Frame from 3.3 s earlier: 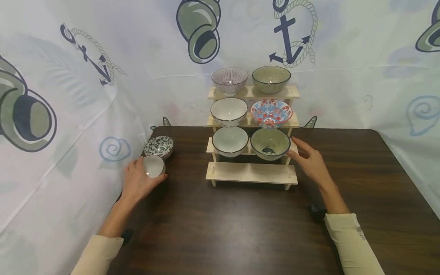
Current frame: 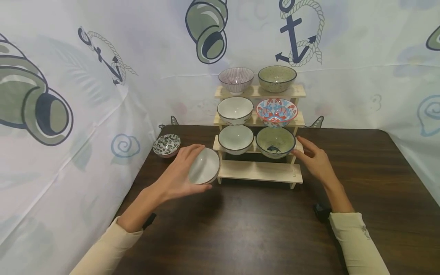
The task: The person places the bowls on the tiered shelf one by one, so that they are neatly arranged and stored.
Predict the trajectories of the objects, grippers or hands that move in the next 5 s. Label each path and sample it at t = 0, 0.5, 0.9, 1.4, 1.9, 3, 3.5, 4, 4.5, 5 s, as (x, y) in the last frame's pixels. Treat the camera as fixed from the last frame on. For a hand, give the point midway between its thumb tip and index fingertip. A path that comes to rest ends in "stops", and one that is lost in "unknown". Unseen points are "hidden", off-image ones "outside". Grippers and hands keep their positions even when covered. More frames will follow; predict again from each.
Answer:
white bowl with dark rim: (203, 166) (211, 169) (218, 172) (225, 173) (231, 173) (248, 179) (253, 180) (259, 180) (266, 179) (271, 175)
left hand: (203, 166) (211, 170) (218, 172) (225, 174) (231, 175) (248, 181) (253, 183) (258, 182) (265, 181) (269, 177)

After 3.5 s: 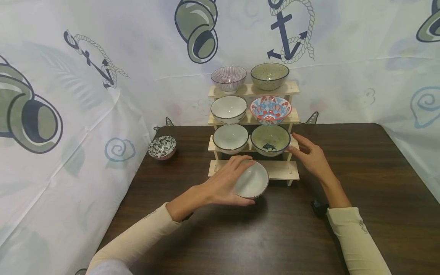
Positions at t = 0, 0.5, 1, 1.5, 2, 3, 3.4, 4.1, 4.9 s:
white bowl with dark rim: (250, 180) (256, 179) (262, 178) (267, 174) (271, 171) stops
left hand: (249, 182) (255, 181) (261, 179) (266, 175) (269, 172) (270, 172) (259, 172) (248, 176) (235, 180)

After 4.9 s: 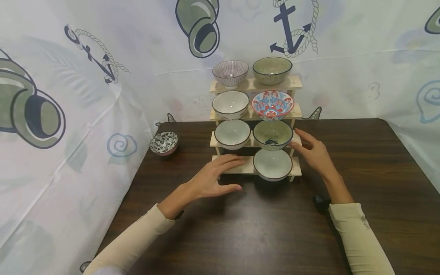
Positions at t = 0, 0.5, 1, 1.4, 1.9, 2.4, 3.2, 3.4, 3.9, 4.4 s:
left hand: (237, 175) (227, 172) (214, 167) (208, 164) (199, 161) (189, 153) (180, 147) (177, 145) (169, 142) (167, 140)

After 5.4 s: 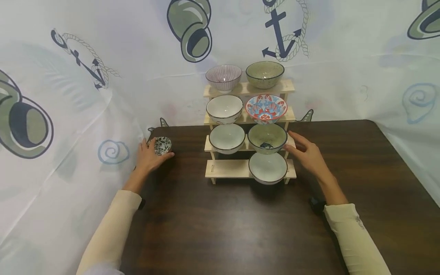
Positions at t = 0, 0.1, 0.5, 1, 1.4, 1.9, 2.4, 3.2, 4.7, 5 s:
black and white floral bowl: (159, 147) (159, 148) (160, 146) (159, 147) (157, 146) (157, 145) (157, 145) (162, 145) (182, 165) (188, 167)
left hand: (158, 145) (159, 145) (158, 144) (157, 146) (155, 145) (154, 144) (155, 144) (161, 144) (182, 165) (187, 168)

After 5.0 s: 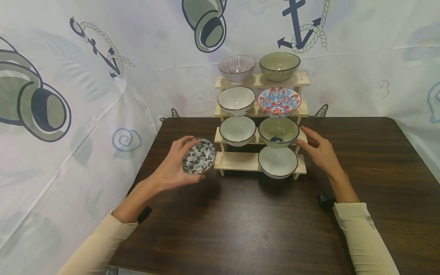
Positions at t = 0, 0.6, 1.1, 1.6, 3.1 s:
black and white floral bowl: (198, 157) (210, 162) (220, 166) (229, 165) (237, 161)
left hand: (197, 158) (208, 164) (219, 169) (228, 169) (234, 162)

